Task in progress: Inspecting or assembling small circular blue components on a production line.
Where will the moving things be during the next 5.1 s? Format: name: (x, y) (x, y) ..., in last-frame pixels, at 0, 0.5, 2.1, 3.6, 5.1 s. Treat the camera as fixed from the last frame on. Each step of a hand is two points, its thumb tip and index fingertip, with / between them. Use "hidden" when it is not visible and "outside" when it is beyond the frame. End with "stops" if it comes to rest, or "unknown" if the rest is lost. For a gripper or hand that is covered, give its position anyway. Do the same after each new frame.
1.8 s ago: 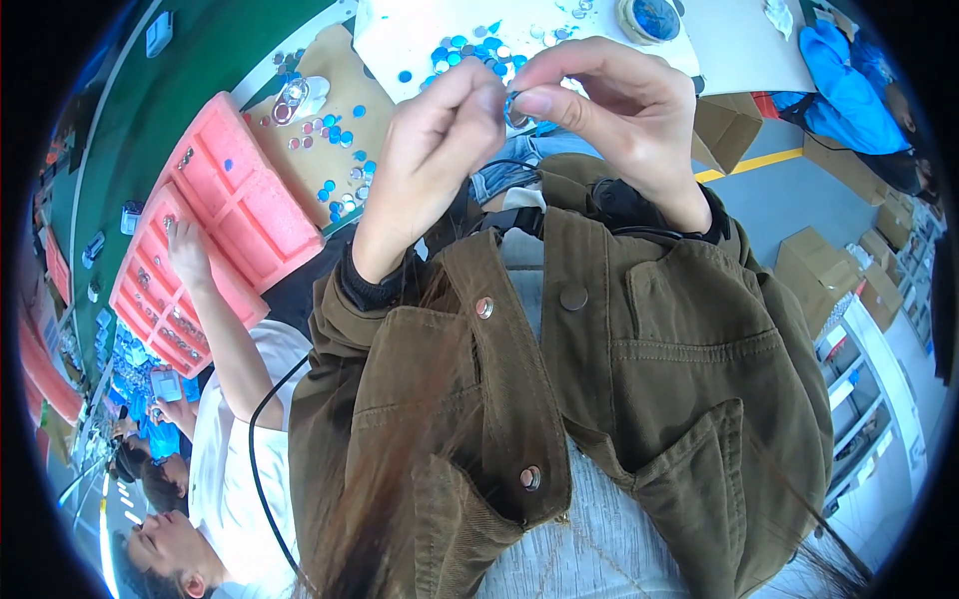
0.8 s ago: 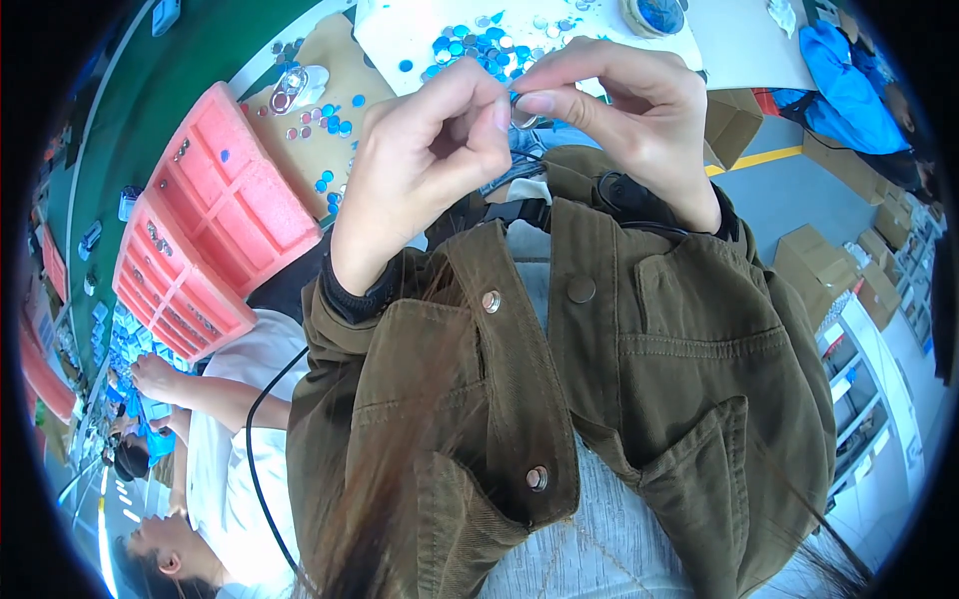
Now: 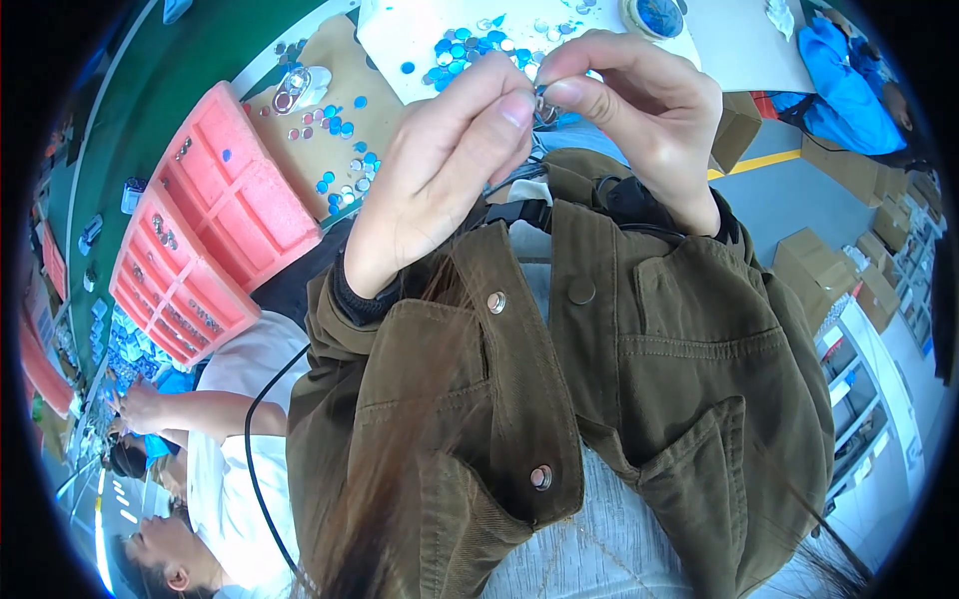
small metal disc with blue film: (544, 105) (598, 97) hidden hidden outside
left hand: (517, 96)/(525, 128) (516, 95)/(505, 117) (572, 389)/(556, 387) outside outside/(587, 24)
right hand: (559, 94)/(548, 68) (576, 67)/(581, 39) unknown

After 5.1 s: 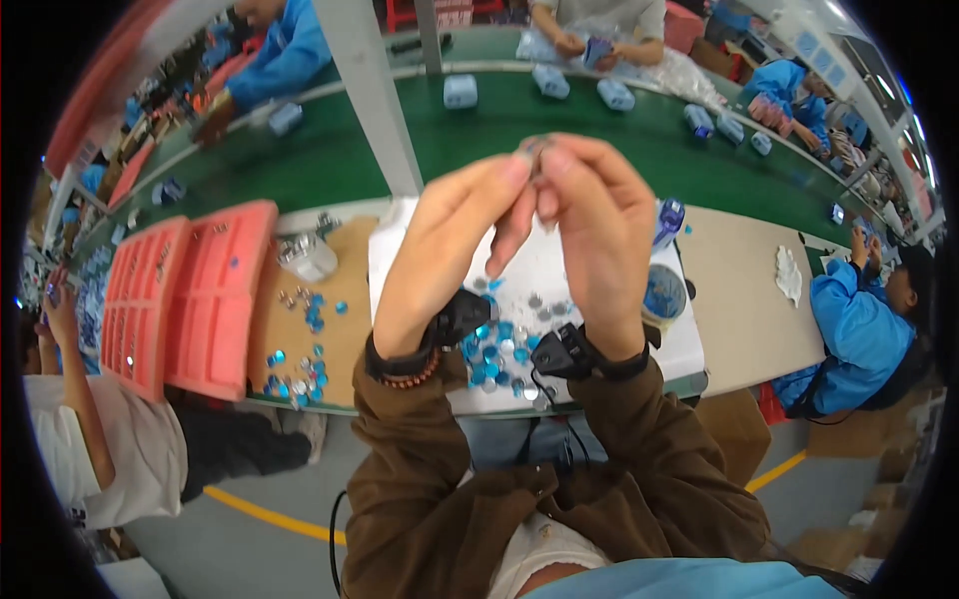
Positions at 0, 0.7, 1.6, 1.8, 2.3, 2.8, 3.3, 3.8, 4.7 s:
small metal disc with blue film: (535, 154) (525, 160) (535, 163) (532, 161) (530, 161) (553, 166) (530, 162) (529, 161) (527, 147)
left hand: (508, 157)/(524, 219) (501, 160)/(504, 188) (509, 162)/(503, 171) (513, 169)/(509, 178) (514, 175)/(507, 180) (495, 165)/(485, 169) (514, 172)/(508, 182) (511, 173)/(504, 177) (521, 145)/(529, 175)
right hand: (562, 161)/(540, 140) (546, 164)/(532, 139) (548, 168)/(541, 146) (546, 166)/(539, 147) (544, 165)/(538, 146) (554, 166)/(547, 148) (544, 165)/(538, 146) stops

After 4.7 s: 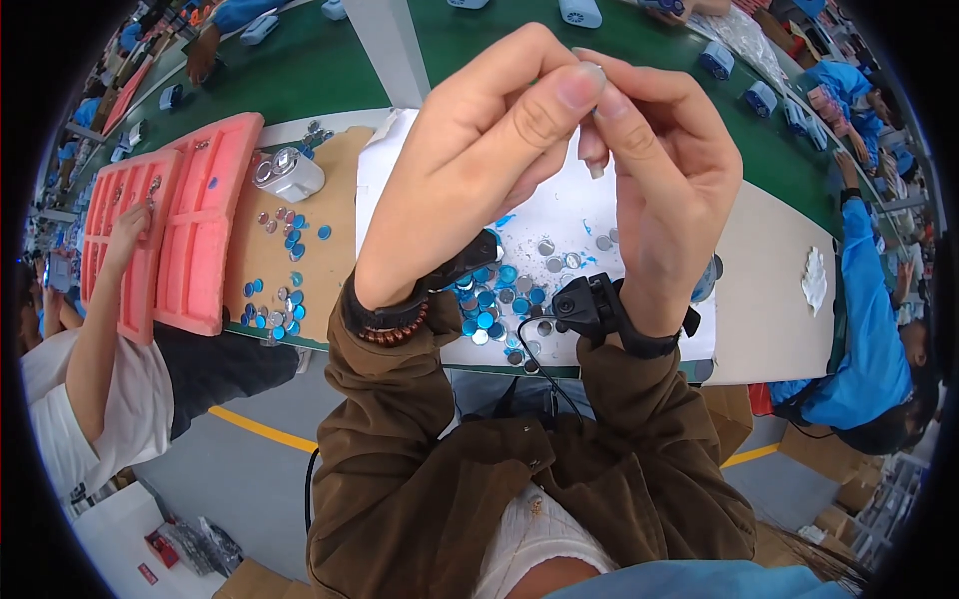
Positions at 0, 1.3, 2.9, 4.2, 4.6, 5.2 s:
small metal disc with blue film: (593, 72) (546, 267) (578, 328) (579, 327) (573, 328) (580, 312)
left hand: (589, 67)/(588, 115) (543, 293)/(531, 294) (560, 321)/(563, 334) (557, 328)/(562, 330) (554, 331)/(550, 338) (571, 335)/(566, 335)
right hand: (617, 100)/(604, 58) (569, 279)/(573, 273) (581, 333)/(587, 324) (578, 335)/(586, 321) (574, 334)/(578, 323) (585, 325)/(588, 312)

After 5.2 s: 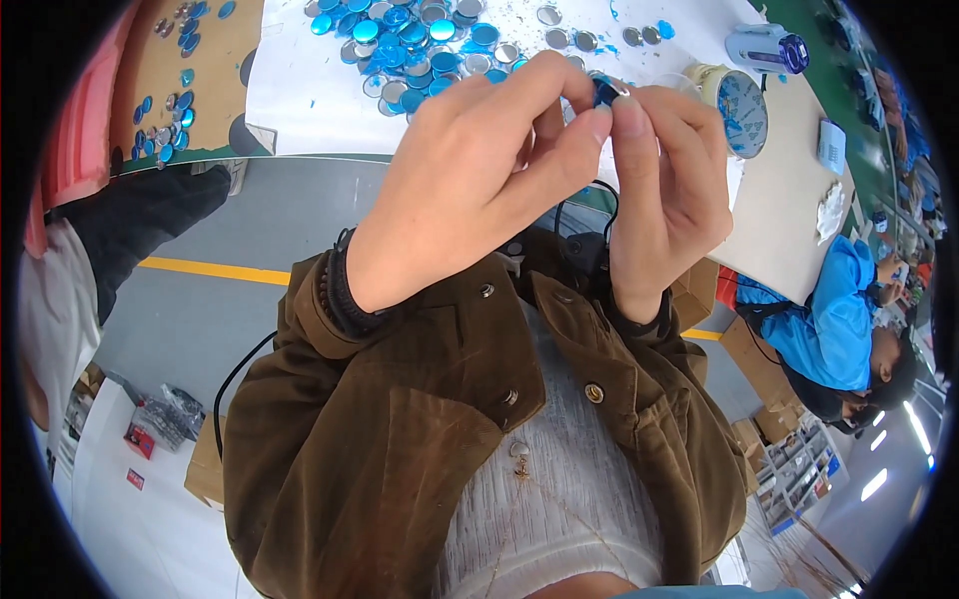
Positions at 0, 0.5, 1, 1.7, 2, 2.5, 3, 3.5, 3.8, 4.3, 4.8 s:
small metal disc with blue film: (610, 90) (613, 90) (879, 266) (727, 121) (674, 102) (599, 84) (539, 116) (527, 126) (532, 135) (550, 148) (547, 158)
left hand: (588, 121)/(574, 121) (615, 119)/(580, 132) (524, 129)/(499, 130) (515, 45)/(528, 38) (361, 38)/(366, 34) (361, 38)/(375, 34) (378, 89)/(397, 88) (516, 130)/(518, 138) (511, 118)/(520, 133) (529, 161)/(531, 137) (528, 164)/(536, 160)
right hand: (612, 116)/(625, 95) (613, 107)/(628, 98) (856, 231)/(853, 210) (721, 135)/(729, 123) (705, 118)/(721, 106) (596, 112)/(605, 102) (553, 139)/(555, 106) (542, 155)/(542, 117) (551, 162)/(544, 125) (555, 151)/(549, 139) (551, 156)/(540, 157)

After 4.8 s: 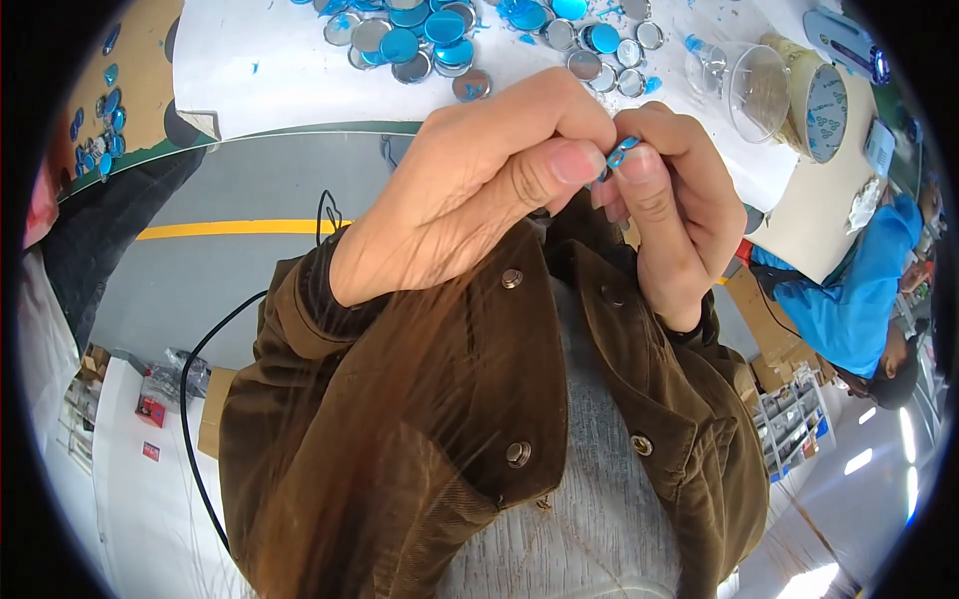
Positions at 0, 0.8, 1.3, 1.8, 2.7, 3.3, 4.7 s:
small metal disc with blue film: (619, 154) (615, 145) (643, 153) (632, 139) (639, 137) (661, 137) (663, 139)
left hand: (599, 174)/(600, 153) (591, 165)/(578, 143) (583, 145)/(568, 135) (604, 157)/(594, 140) (619, 137)/(600, 142) (659, 129)/(658, 139) (654, 157)/(627, 152)
right hand: (625, 152)/(602, 144) (623, 143)/(615, 139) (663, 160)/(627, 145) (653, 145)/(616, 127) (665, 132)/(620, 133) (688, 133)/(642, 119) (677, 119)/(627, 136)

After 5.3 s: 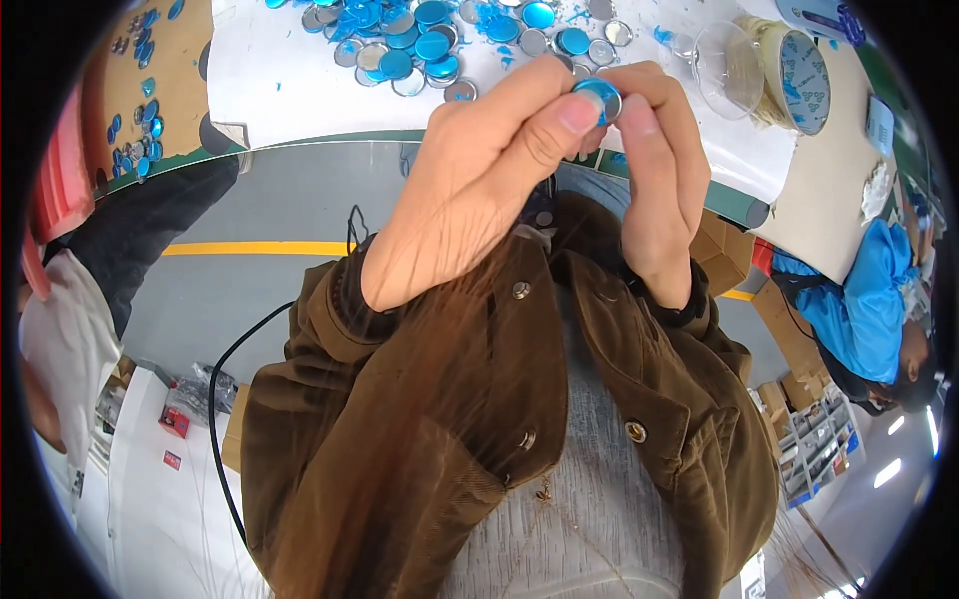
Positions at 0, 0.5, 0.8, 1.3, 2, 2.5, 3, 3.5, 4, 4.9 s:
small metal disc with blue film: (596, 102) (575, 138) (584, 129) (596, 117) (573, 76) outside hidden hidden hidden hidden
small silver disc with blue film: hidden hidden hidden hidden hidden (514, 135) (514, 135) (526, 130) (582, 138) (621, 98)
left hand: (584, 99)/(576, 128) (570, 86)/(596, 128) (598, 115)/(609, 134) (591, 141)/(586, 119) (552, 90)/(550, 82) (485, 14)/outside (506, 2)/outside (498, 104)/(489, 85) (560, 157)/(552, 141) (452, 120)/(482, 146)
right hand: (611, 108)/(603, 83) (590, 141)/(611, 114) (589, 148)/(593, 126) (604, 121)/(608, 117) (606, 97)/(597, 71) (758, 79)/(778, 59) (545, 145)/(542, 114) (548, 133)/(555, 113) (595, 137)/(600, 114) (636, 98)/(634, 82)

